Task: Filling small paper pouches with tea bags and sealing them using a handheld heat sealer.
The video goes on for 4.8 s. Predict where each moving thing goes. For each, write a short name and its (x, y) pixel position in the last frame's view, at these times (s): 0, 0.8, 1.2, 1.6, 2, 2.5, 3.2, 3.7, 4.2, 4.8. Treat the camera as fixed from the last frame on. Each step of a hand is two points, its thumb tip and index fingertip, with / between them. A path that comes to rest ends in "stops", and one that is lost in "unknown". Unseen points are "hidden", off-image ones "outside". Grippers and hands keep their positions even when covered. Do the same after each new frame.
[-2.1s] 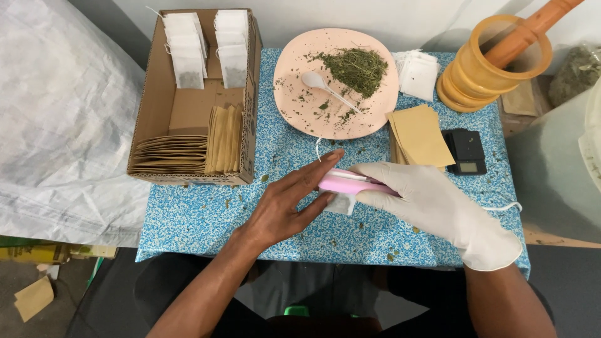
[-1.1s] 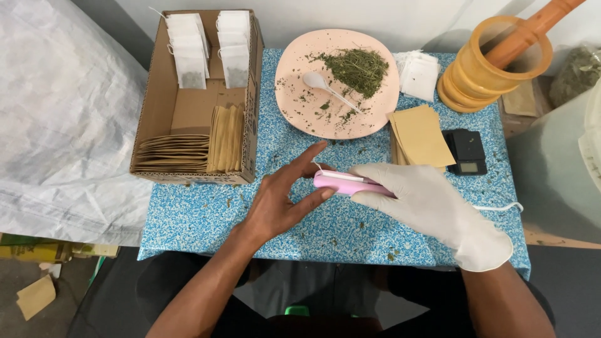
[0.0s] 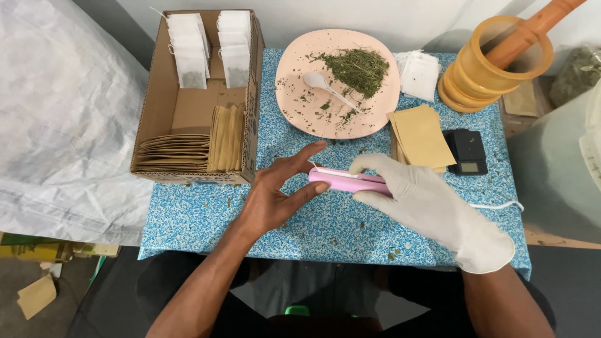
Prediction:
left hand: (324, 191)/(320, 146) (323, 191)/(322, 165) (324, 191)/(329, 172) (325, 191)/(330, 173) (324, 191)/(329, 172) (324, 191)/(329, 171) (321, 189)/(327, 170) (322, 189)/(332, 173) (321, 191)/(328, 166) (320, 194)/(334, 179)
right hand: (358, 197)/(353, 178) (353, 198)/(342, 185) (351, 198)/(339, 188) (350, 199)/(340, 191) (351, 198)/(340, 188) (352, 198)/(341, 187) (351, 196)/(345, 164) (346, 193)/(338, 175) stops

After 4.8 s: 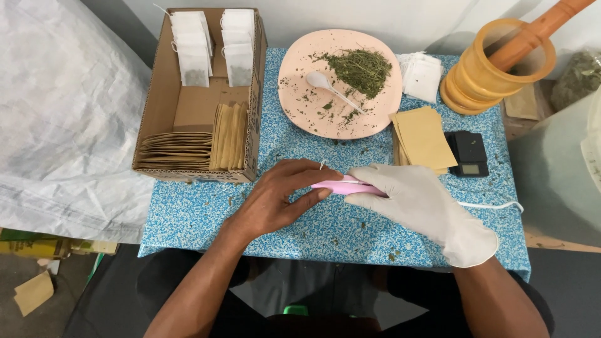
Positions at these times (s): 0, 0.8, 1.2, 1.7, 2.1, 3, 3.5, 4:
pink handheld heat sealer: (351, 187) (353, 188) (353, 188) (350, 177) (353, 170) (347, 169) stops
white tea bag with string: (344, 181) hidden hidden (335, 184) (325, 177) stops
left hand: (323, 192)/(338, 178) (322, 194)/(349, 186) (321, 194)/(351, 183) (323, 186)/(302, 115) (326, 184)/(332, 175) (323, 181)/(329, 179) (320, 180)/(324, 182) (317, 179)/(320, 185)
right hand: (351, 196)/(343, 178) (349, 199)/(342, 182) (346, 199)/(340, 181) (348, 188)/(343, 173) (353, 182)/(348, 172) (345, 176)/(342, 184) (342, 175)/(349, 192) (344, 177)/(340, 183)

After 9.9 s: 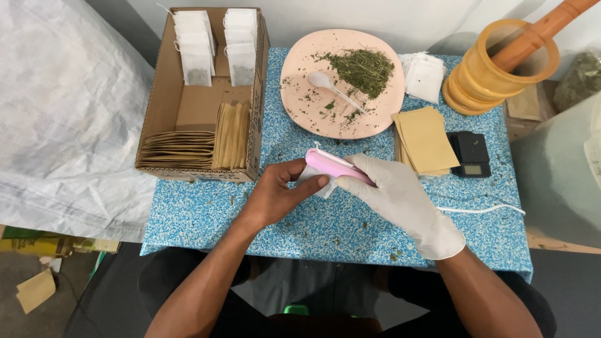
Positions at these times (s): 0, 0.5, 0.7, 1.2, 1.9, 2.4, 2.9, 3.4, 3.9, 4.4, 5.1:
pink handheld heat sealer: (342, 167) (342, 168) (342, 168) (343, 167) (361, 145) (366, 152) (352, 170) (351, 171) (349, 171) (362, 178) (362, 178)
white tea bag with string: (319, 178) (320, 179) (320, 179) (319, 178) (318, 165) (308, 155) stops
left hand: (321, 180)/(326, 177) (322, 179)/(326, 176) (321, 179)/(325, 177) (323, 179)/(326, 177) (318, 173)/(319, 171) (311, 161)/(311, 161) (310, 159)/(312, 160) (308, 156)/(311, 157) (307, 155)/(310, 157) (307, 159)/(311, 154) (308, 160)/(312, 154)
right hand: (340, 179)/(337, 169) (340, 179)/(339, 168) (341, 179)/(339, 167) (340, 180)/(337, 166) (351, 157)/(357, 130) (358, 166)/(374, 144) (344, 184)/(358, 156) (343, 187)/(356, 155) (340, 187)/(354, 153) (443, 127)/(451, 112) (433, 140)/(449, 118)

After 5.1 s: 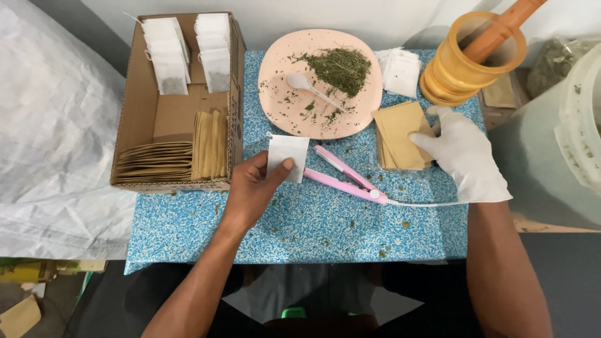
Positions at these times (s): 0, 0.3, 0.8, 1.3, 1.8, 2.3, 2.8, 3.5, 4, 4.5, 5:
white tea bag with string: (287, 158) (287, 157) (295, 166) (305, 179) (327, 202) (328, 208) (317, 199) (314, 194) (320, 190) (390, 135) (353, 170)
brown paper pouch: (407, 134) (417, 131) (423, 118) (397, 141) (359, 194) (350, 202) (341, 202) (330, 203) (327, 194) (315, 164) (313, 168)
left hand: (290, 164)/(293, 157) (290, 164)/(293, 155) (296, 175)/(299, 166) (304, 187)/(307, 173) (328, 210)/(331, 201) (323, 214)/(332, 203) (320, 208)/(331, 195) (317, 205)/(327, 188) (316, 201)/(321, 192) (291, 171)/(299, 174) (294, 179)/(302, 180)
right hand: (412, 134)/(427, 111) (430, 125)/(431, 111) (447, 100)/(440, 96) (408, 119)/(404, 102) (344, 167)/(327, 151) (346, 161)/(324, 137) (325, 200)/(303, 154) (330, 195)/(307, 192) (341, 188)/(327, 191) (400, 142)/(390, 144) (348, 167)/(345, 163)

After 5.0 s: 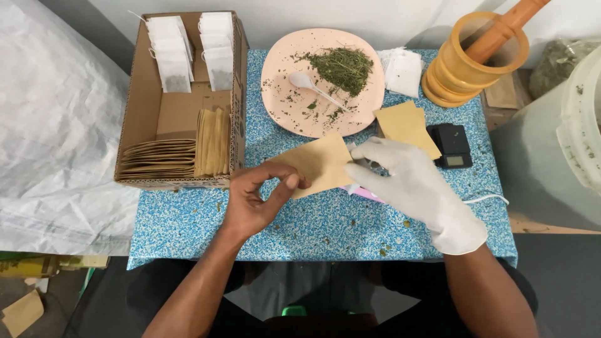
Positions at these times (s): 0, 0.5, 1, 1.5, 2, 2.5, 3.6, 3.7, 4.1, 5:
white tea bag with string: (354, 169) (354, 185) (354, 201) (354, 218) (350, 227) (347, 236) hidden hidden hidden hidden
brown paper pouch: (315, 167) (309, 190) (309, 191) (311, 220) (316, 225) (311, 231) (308, 228) (309, 228) (306, 227) (320, 211)
left hand: (296, 177)/(304, 179) (312, 187)/(316, 172) (310, 188)/(316, 186) (317, 199)/(321, 193) (322, 210)/(324, 204) (324, 211)/(332, 206) (322, 205)/(324, 179) (321, 200)/(323, 179) (315, 192)/(320, 176) (325, 226)/(340, 181)
right hand: (350, 166)/(346, 162) (326, 182)/(331, 196) (312, 191)/(325, 208) (328, 194)/(331, 209) (329, 200)/(344, 215) (336, 212)/(333, 221) (313, 228)/(304, 211) (310, 235)/(306, 223) (315, 235)/(316, 232) (329, 217)/(333, 224)

